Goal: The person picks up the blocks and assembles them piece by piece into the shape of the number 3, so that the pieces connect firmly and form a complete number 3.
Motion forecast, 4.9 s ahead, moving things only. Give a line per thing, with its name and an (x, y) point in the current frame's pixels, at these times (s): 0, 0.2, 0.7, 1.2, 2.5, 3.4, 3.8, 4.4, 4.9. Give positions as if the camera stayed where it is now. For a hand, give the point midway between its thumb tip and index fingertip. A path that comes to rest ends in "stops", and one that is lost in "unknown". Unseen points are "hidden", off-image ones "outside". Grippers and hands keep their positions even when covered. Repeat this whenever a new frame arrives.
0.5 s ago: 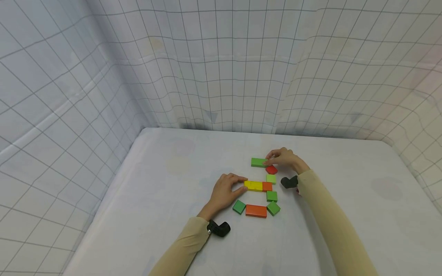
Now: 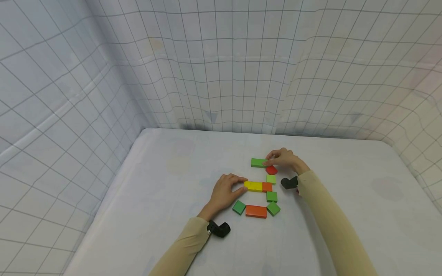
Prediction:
magenta square block: hidden hidden (302, 189) (302, 189) (295, 173) (283, 161) (273, 155) (253, 152) (245, 155)
right hand: (258, 163) (258, 163) (260, 161) (284, 170) (290, 173) (277, 162) (267, 155) (247, 152) (239, 154)

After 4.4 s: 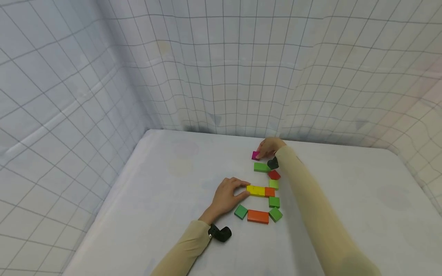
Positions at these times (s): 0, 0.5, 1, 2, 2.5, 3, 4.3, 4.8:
magenta square block: (256, 156) (249, 159) (248, 162) (249, 165) stops
right hand: (250, 155) (243, 158) (242, 161) (243, 164) stops

